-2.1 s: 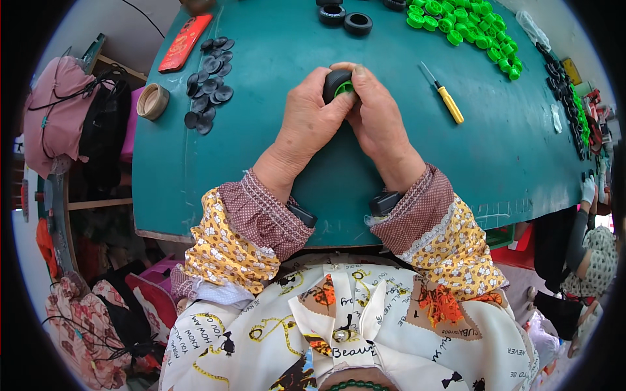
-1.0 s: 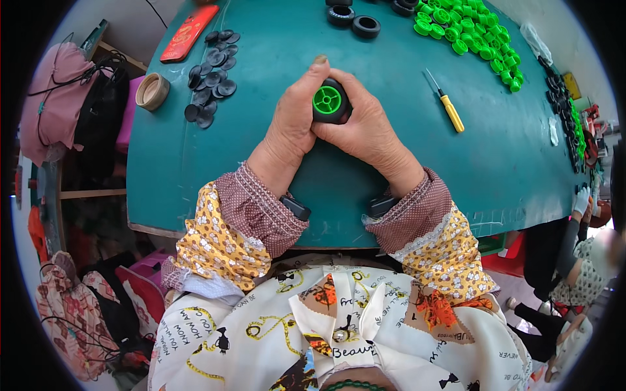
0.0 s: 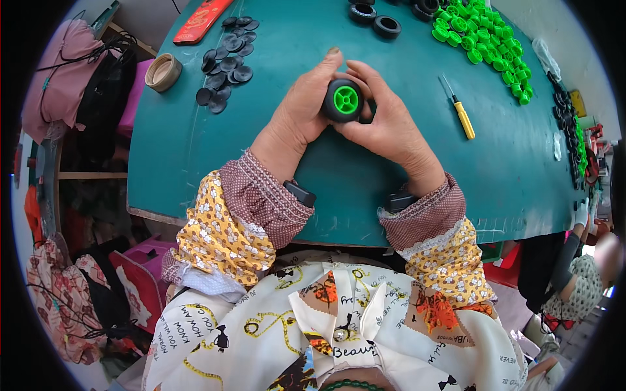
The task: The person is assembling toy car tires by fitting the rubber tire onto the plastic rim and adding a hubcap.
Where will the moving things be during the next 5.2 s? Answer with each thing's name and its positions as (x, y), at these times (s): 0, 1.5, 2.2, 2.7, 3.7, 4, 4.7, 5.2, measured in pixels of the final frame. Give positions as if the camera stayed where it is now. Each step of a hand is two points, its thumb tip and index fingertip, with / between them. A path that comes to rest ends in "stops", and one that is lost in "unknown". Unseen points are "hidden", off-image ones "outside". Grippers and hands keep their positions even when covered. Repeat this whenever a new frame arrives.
black toy tire with green rim: (343, 100) (353, 95) (351, 92) (347, 94) (350, 92) (354, 93) (328, 93) (353, 85)
left hand: (329, 47)/(359, 77) (348, 58)/(357, 65) (337, 57)/(355, 67) (337, 54)/(360, 71) (343, 57)/(358, 70) (343, 58)/(356, 68) (326, 63)/(338, 72) (353, 86)/(358, 76)
right hand: (345, 124)/(345, 70) (342, 118)/(350, 70) (338, 113)/(353, 68) (337, 117)/(349, 74) (338, 118)/(351, 69) (334, 114)/(354, 67) (323, 117)/(340, 64) (342, 104)/(368, 66)

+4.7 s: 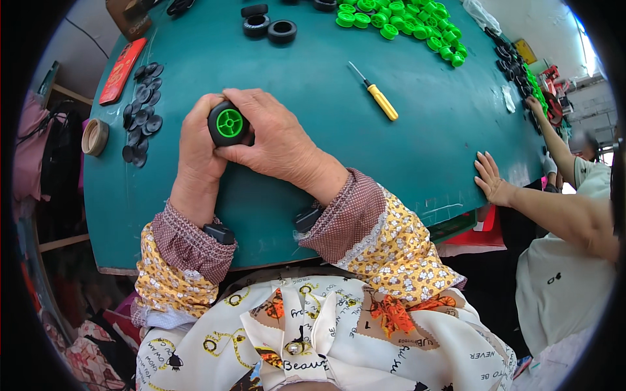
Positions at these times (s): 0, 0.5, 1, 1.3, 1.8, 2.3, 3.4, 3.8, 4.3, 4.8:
black toy tire with green rim: (228, 123) (253, 106) (284, 129) (270, 109) (251, 105) (239, 102) (227, 119) (242, 112) (256, 116) (264, 104)
left hand: (220, 94)/(233, 99) (251, 108)/(259, 94) (288, 136)/(293, 111) (278, 118)/(277, 91) (261, 113)/(260, 90) (244, 105)/(244, 93) (210, 91)/(232, 100) (213, 86)/(245, 95) (244, 95)/(250, 105) (268, 103)/(272, 97)
right hand: (229, 148)/(231, 92) (247, 128)/(264, 82) (277, 149)/(296, 107) (289, 124)/(282, 105) (266, 103)/(262, 94) (250, 101)/(254, 79) (231, 147)/(234, 101) (237, 135)/(241, 95) (262, 101)/(260, 108) (287, 82)/(270, 92)

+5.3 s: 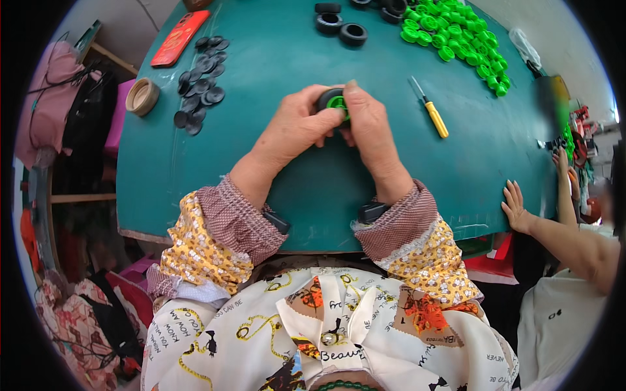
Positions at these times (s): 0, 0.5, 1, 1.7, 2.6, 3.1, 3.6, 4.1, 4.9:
black toy tire with green rim: (335, 105) (302, 121) (281, 128) (293, 119) (317, 114) (334, 112) (330, 120) (324, 123) (457, 236)
left hand: (341, 109)/(339, 101) (280, 84)/(310, 98) (266, 91)/(291, 102) (271, 87)/(293, 94) (309, 100)/(323, 102) (319, 116)/(330, 119) (314, 112)/(329, 111) (329, 125)/(337, 115) (296, 85)/(305, 88)
right hand: (344, 87)/(331, 98) (295, 146)/(309, 98) (284, 151)/(297, 99) (293, 138)/(305, 100) (303, 132)/(320, 95) (317, 134)/(336, 78) (310, 143)/(323, 93) (309, 140)/(323, 104) (430, 239)/(465, 217)

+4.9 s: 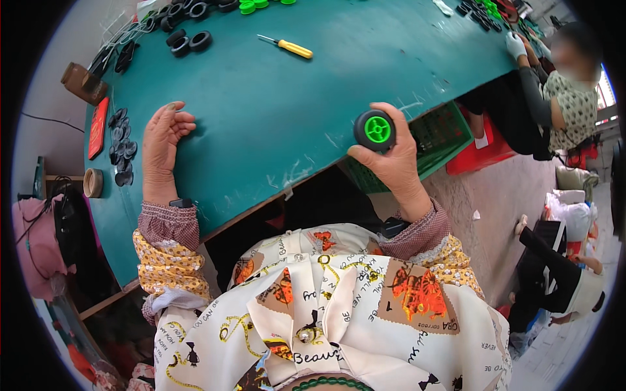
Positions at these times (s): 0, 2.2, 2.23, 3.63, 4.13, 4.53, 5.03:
yellow-handled screwdriver: (286, 46) (296, 52) (298, 52) (268, 55) (272, 50) (273, 45) (273, 45)
black tire with white lettering: hidden (199, 39) (201, 39) (197, 121) (198, 118) (189, 114) (187, 118)
black rubber tire: hidden hidden hidden (236, 38) (214, 67) stops
left hand: (170, 106)/(183, 104) (201, 20)/(201, 13) (205, 22)/(204, 16) (201, 139)/(181, 111) (211, 130)/(188, 104) (206, 123)/(184, 104) (190, 119)/(184, 114)
right hand: (347, 149)/(371, 107) (294, 53)/(293, 46) (295, 52)/(295, 46) (240, 41)/(248, 27) (229, 66)/(224, 44) (213, 97)/(215, 99) (272, 8)/(268, 12)

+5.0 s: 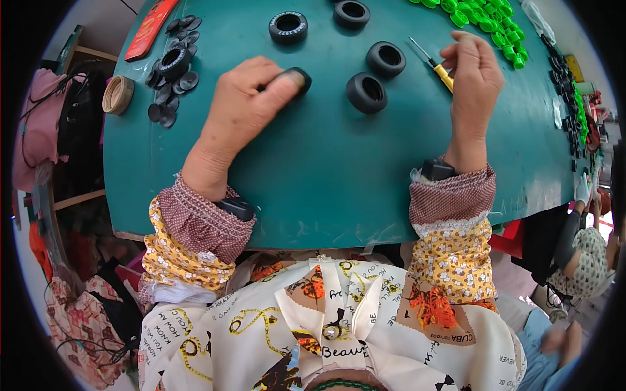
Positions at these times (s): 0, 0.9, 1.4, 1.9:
black rubber tire: (366, 93) (339, 92) (343, 78) (343, 79)
left hand: (296, 90)/(287, 74) (302, 109)/(286, 66) (309, 110)/(280, 57) (313, 112)/(279, 64)
right hand: (472, 38)/(460, 34) (348, 119)/(350, 80) (343, 108)/(347, 58) (342, 109)/(346, 59)

